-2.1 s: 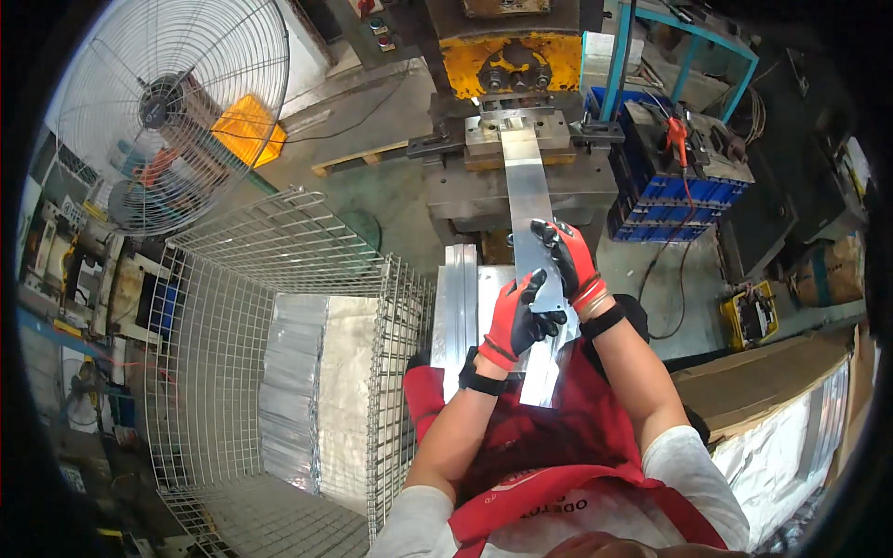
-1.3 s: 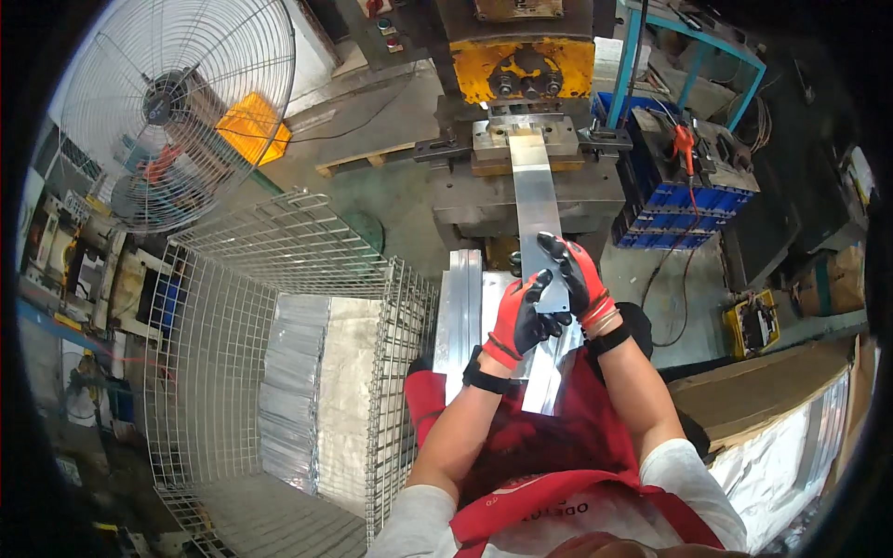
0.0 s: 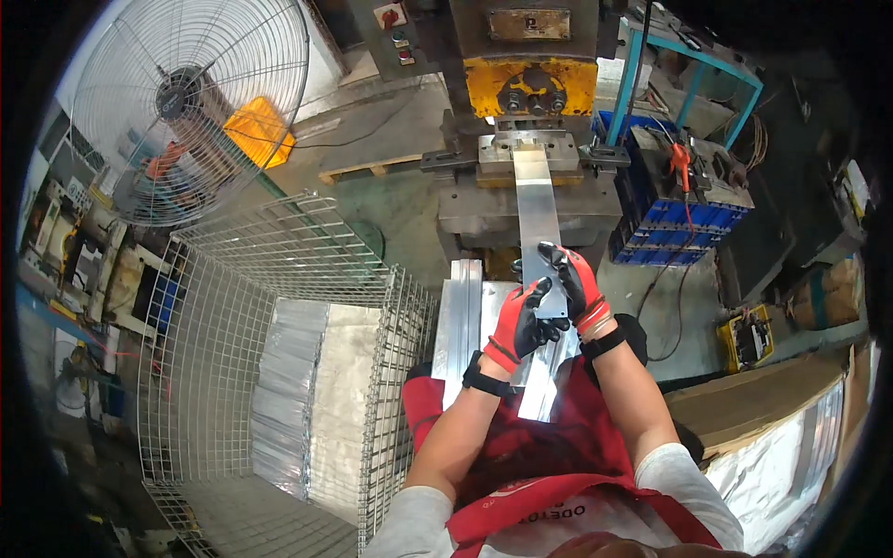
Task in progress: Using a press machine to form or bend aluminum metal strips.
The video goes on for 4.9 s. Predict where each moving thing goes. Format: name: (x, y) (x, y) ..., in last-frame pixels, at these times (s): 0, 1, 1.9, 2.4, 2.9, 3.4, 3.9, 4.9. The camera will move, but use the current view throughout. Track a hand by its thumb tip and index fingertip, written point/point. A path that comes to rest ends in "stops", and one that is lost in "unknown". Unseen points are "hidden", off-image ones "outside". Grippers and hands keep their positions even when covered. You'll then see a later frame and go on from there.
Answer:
flat aluminum strip with corner holes: (539, 230) (550, 226) (558, 263) (598, 316) (590, 333) (567, 341) (535, 349) (516, 341)
left hand: (540, 283)/(557, 287) (557, 291)/(568, 285) (561, 367)/(567, 356) (556, 437)/(562, 410) (487, 394)/(446, 362) (487, 386)/(441, 361) (480, 383)/(440, 363) (493, 391)/(448, 350)
right hand: (558, 260)/(541, 250) (554, 272)/(545, 249) (560, 319)/(552, 309) (592, 380)/(586, 353) (596, 385)/(587, 363) (572, 387)/(565, 365) (548, 390)/(538, 362) (516, 352)/(521, 363)

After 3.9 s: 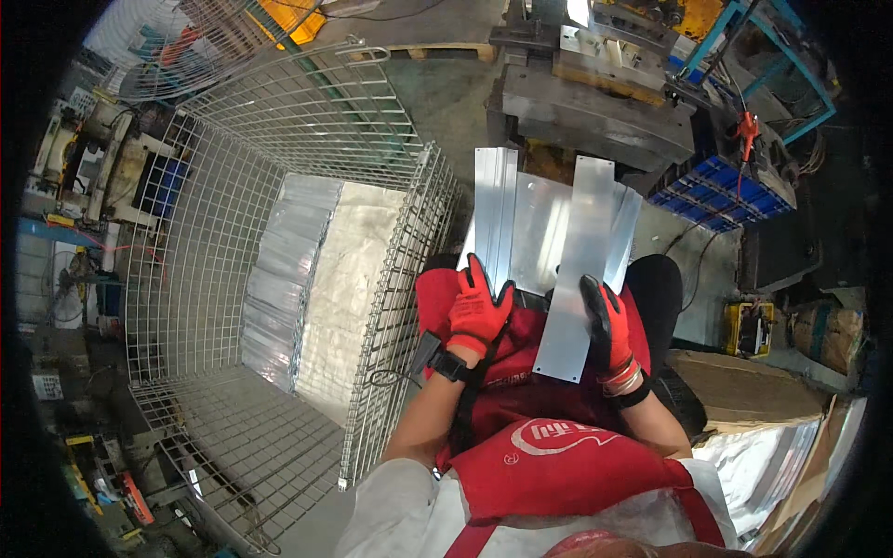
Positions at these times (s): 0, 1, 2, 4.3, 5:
flat aluminum strip with corner holes: (580, 265) (558, 251) (499, 207) (530, 236) (530, 236)
left hand: (509, 288)/(468, 258) (519, 300)/(481, 245) (505, 306)/(459, 260) (575, 331)/(547, 303) (567, 337)/(544, 329)
right hand: (588, 314)/(585, 281) (561, 263)/(561, 276) (497, 245)/(501, 236) (584, 279)/(627, 254) (587, 279)/(631, 247)

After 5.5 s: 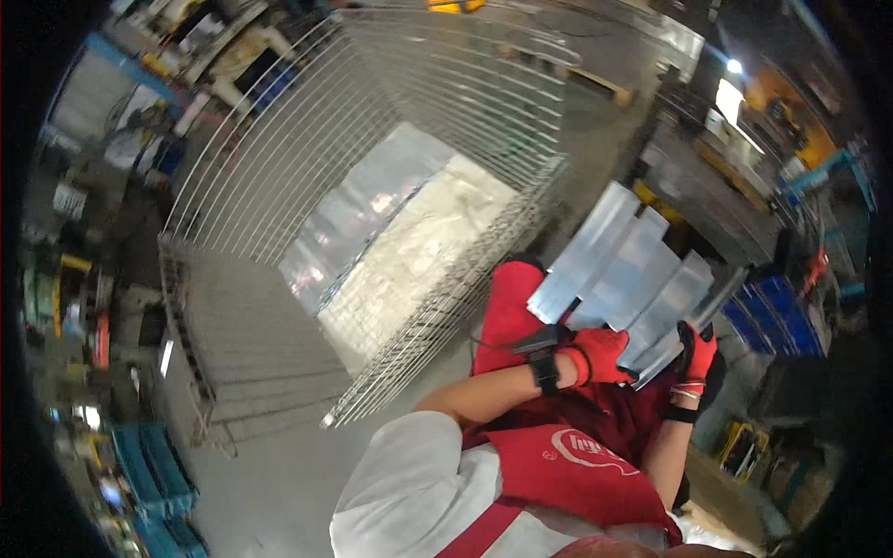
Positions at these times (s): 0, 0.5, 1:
flat aluminum strip: (687, 329) (704, 304) (711, 267)
left hand: (623, 379)/(622, 336) (647, 415)/(673, 346) (656, 350)/(674, 324)
right hand: (678, 326)/(692, 311) (688, 306)/(726, 290) (698, 293)/(698, 273)

